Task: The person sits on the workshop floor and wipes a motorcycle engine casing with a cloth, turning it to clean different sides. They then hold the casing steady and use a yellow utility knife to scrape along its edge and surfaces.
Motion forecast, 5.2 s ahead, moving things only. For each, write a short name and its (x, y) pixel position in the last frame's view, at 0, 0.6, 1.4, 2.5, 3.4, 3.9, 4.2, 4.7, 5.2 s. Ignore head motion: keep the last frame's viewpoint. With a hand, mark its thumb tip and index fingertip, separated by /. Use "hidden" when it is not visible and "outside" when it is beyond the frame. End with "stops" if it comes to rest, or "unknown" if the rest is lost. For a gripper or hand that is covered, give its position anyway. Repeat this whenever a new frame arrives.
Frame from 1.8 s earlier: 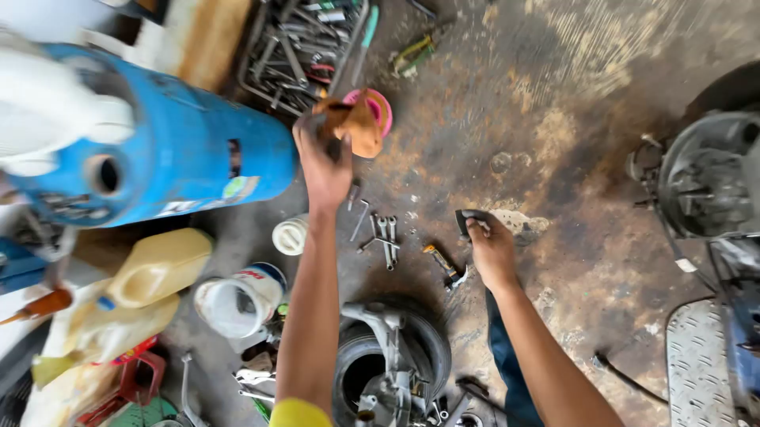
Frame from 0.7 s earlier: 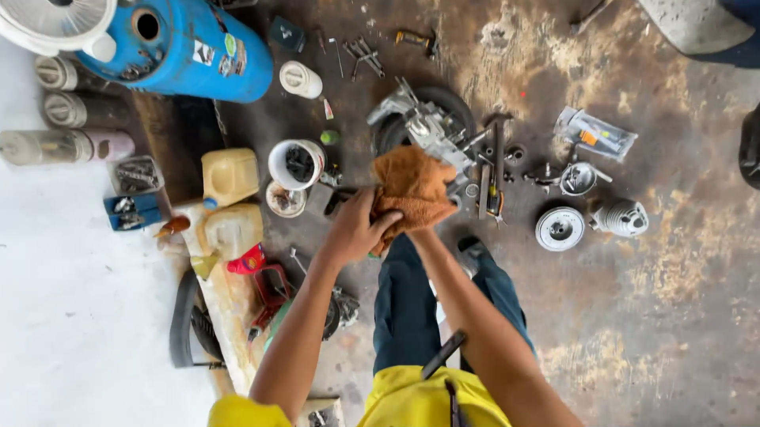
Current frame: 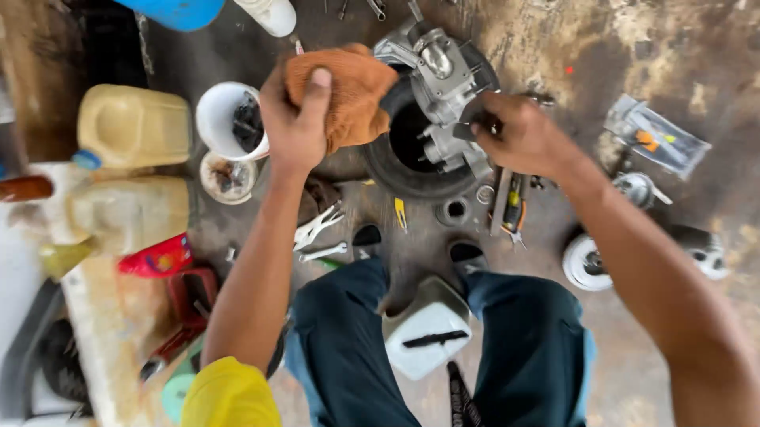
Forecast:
orange cloth: (344, 95) (417, 222) (479, 178) (464, 167) (463, 157) (464, 163) (475, 193) (481, 178) (481, 177)
silver engine casing: (442, 95) (442, 95) (442, 95) (431, 138) (430, 135) (432, 133) (439, 145) (439, 140) (441, 139)
left hand: (314, 76)/(317, 72) (434, 199)/(409, 204) (430, 143)/(409, 131) (440, 124)/(396, 94) (440, 121)/(397, 89) (440, 125)/(396, 92) (441, 122)/(396, 89) stops
right hand: (479, 124)/(470, 120) (512, 203)/(513, 194) (468, 181)/(488, 165) (443, 163)/(449, 139) (434, 151)/(445, 131) (432, 166)/(432, 146) (464, 196)/(467, 185) (449, 167)/(455, 154) (453, 173)/(461, 172)

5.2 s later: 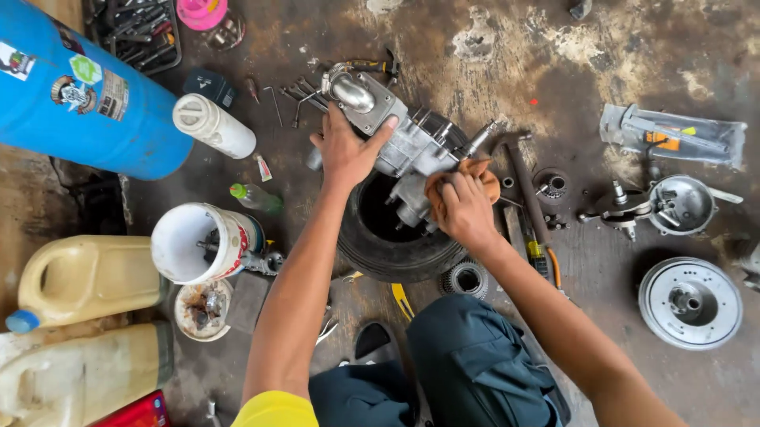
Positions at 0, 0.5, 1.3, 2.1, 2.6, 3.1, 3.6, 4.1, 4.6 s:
orange cloth: (465, 183) (483, 225) (476, 205) (452, 191) (521, 227) (516, 204) (481, 220) (493, 207) (471, 220)
silver engine casing: (401, 148) (407, 146) (401, 144) (401, 141) (405, 148) (407, 145) (412, 150) (398, 146) (373, 182)
left hand: (395, 125)/(333, 104) (397, 119)/(335, 100) (394, 116)/(334, 98) (398, 123)/(335, 102) (394, 116)/(343, 100) (390, 116)/(335, 102) (395, 124)/(355, 101) (391, 101)/(331, 93) (361, 143)/(299, 149)
right hand: (429, 187)/(439, 184) (477, 230)/(480, 216) (438, 224)/(427, 200) (415, 212)/(407, 198) (543, 208)/(541, 202) (529, 184)/(535, 180) (461, 224)/(485, 195) (477, 209)/(497, 174) (455, 221)/(469, 194)

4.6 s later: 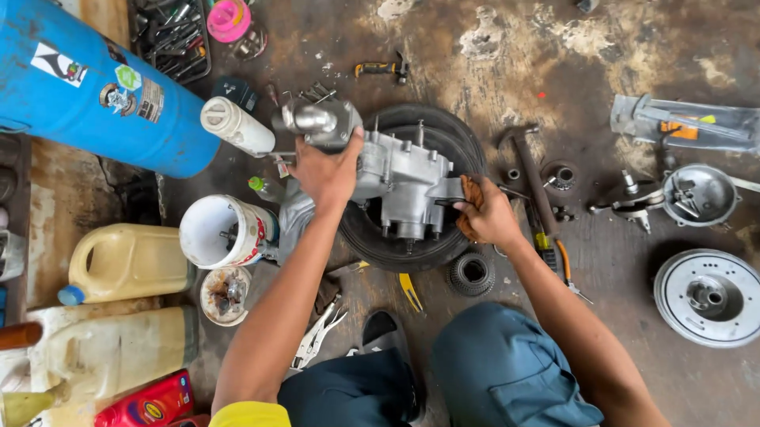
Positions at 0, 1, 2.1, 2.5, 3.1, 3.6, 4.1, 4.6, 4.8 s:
orange cloth: (470, 206) (472, 207) (459, 207) (461, 208) (462, 211) (460, 208) (515, 144) (493, 107) (492, 82)
silver engine casing: (374, 168) (374, 161) (368, 164) (369, 165) (368, 176) (369, 175) (365, 178) (334, 157) (331, 139)
small black tire: (410, 199) (410, 199) (410, 199) (410, 199) (410, 199) (410, 199) (406, 191) (417, 168) (413, 143)
left hand: (360, 130)/(305, 136) (372, 136)/(332, 112) (332, 191)/(332, 210) (342, 183)/(322, 188) (376, 155)/(298, 165) (370, 138)/(307, 132) (359, 155)/(303, 154) (329, 143)/(262, 131) (323, 127)/(262, 116)
right hand: (454, 207)/(469, 181) (449, 204)/(463, 171) (440, 204)/(452, 174) (446, 207)/(455, 180) (445, 211)/(455, 182) (443, 208)/(455, 179) (453, 153)/(477, 133) (432, 129)/(448, 93) (432, 115)/(445, 74)

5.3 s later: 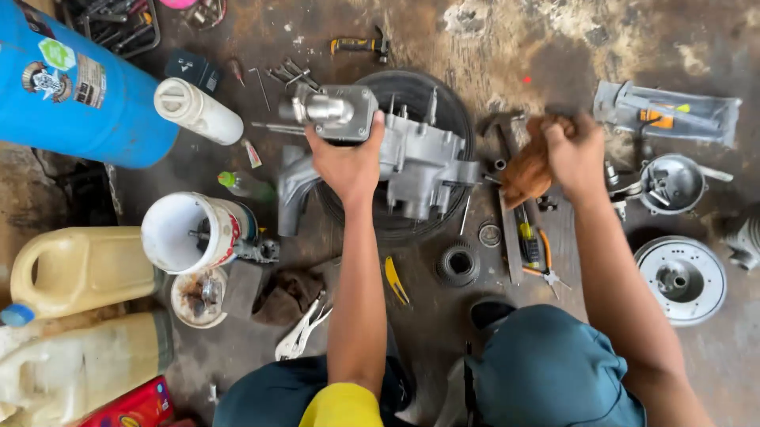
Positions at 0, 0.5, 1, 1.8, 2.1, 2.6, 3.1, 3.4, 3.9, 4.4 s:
orange cloth: (531, 164) (517, 185) (498, 184) (464, 174) (460, 170) (475, 170) (452, 174) (449, 168) (447, 182) (480, 213)
silver engine casing: (382, 154) (378, 170) (379, 160) (377, 158) (380, 159) (377, 158) (375, 162) (366, 156) (368, 165) (379, 164)
left hand: (379, 126)/(319, 123) (366, 126)/(303, 126) (361, 124)/(298, 126) (363, 127)/(299, 127) (367, 125)/(307, 126) (369, 129)/(310, 130) (368, 127)/(311, 129) (367, 124)/(315, 130) (369, 128)/(318, 133) (371, 128)/(312, 130)
right hand: (544, 137)/(546, 137) (536, 177)/(546, 166) (508, 180)/(512, 160) (460, 173)/(471, 165) (444, 195)/(461, 163) (487, 149)/(502, 145) (419, 210)/(419, 184) (399, 203)/(398, 180) (446, 218)/(453, 182) (469, 213)/(482, 195)

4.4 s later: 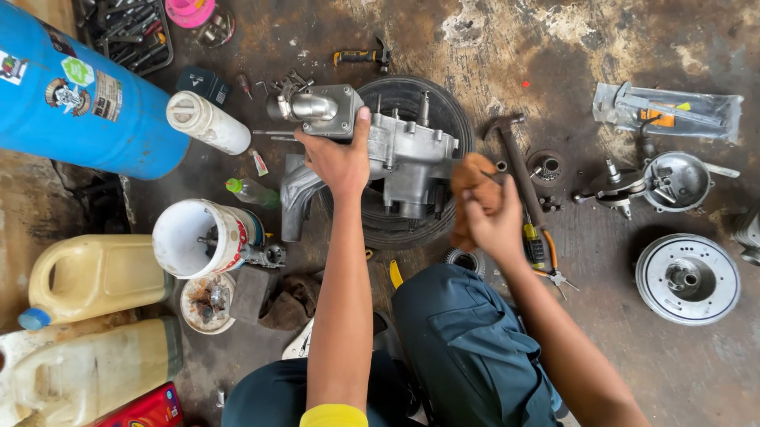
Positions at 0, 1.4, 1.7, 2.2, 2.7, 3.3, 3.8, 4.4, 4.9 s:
orange cloth: (474, 196) (453, 220) (440, 201) (490, 198) (530, 183) (464, 209) (482, 237) (488, 229) (484, 249)
silver engine casing: (374, 148) (383, 140) (369, 148) (367, 139) (369, 126) stops
left hand: (366, 114)/(310, 118) (338, 126)/(303, 129) (339, 154)/(301, 127) (307, 177)/(291, 185) (453, 208)/(461, 214) (506, 224)/(486, 212) (480, 228)/(487, 235) (482, 220)/(477, 206) (460, 223)/(461, 222)
right hand: (464, 196)/(475, 177) (449, 212)/(459, 192) (439, 182)/(453, 173) (514, 176)/(517, 174) (538, 161)/(540, 155) (516, 256)/(506, 232) (502, 268)/(492, 266) (513, 221)/(517, 211) (494, 225)/(492, 224)

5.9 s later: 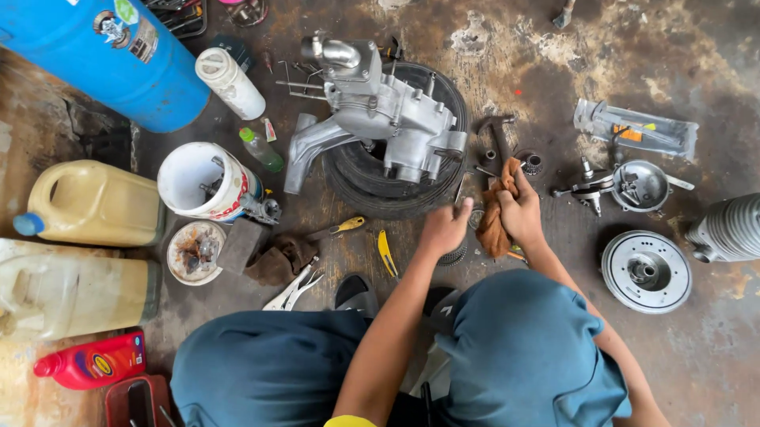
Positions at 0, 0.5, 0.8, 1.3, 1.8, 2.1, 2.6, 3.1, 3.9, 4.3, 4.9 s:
orange cloth: (498, 211) (494, 213) (484, 214) (488, 215) (445, 186) (436, 187) (436, 203) (433, 182) (430, 163) (421, 162) (414, 156)
left hand: (469, 202)/(462, 212) (427, 170)/(441, 129) (425, 171)/(441, 134) (408, 174)/(424, 149) (410, 167)/(398, 140) (411, 169)/(401, 143) (409, 177)/(400, 149) (407, 181)/(397, 151) (371, 113)/(325, 124) (391, 118)/(330, 125) (391, 133)/(331, 131)
right hand: (497, 193)/(513, 167) (491, 195)/(509, 168) (482, 193)/(501, 168) (485, 195)/(503, 173) (425, 179)/(445, 138) (421, 178)/(445, 142) (424, 173)/(450, 139) (420, 173)/(446, 143) (423, 147)/(434, 114) (418, 139)/(430, 111) (410, 138)/(410, 105)

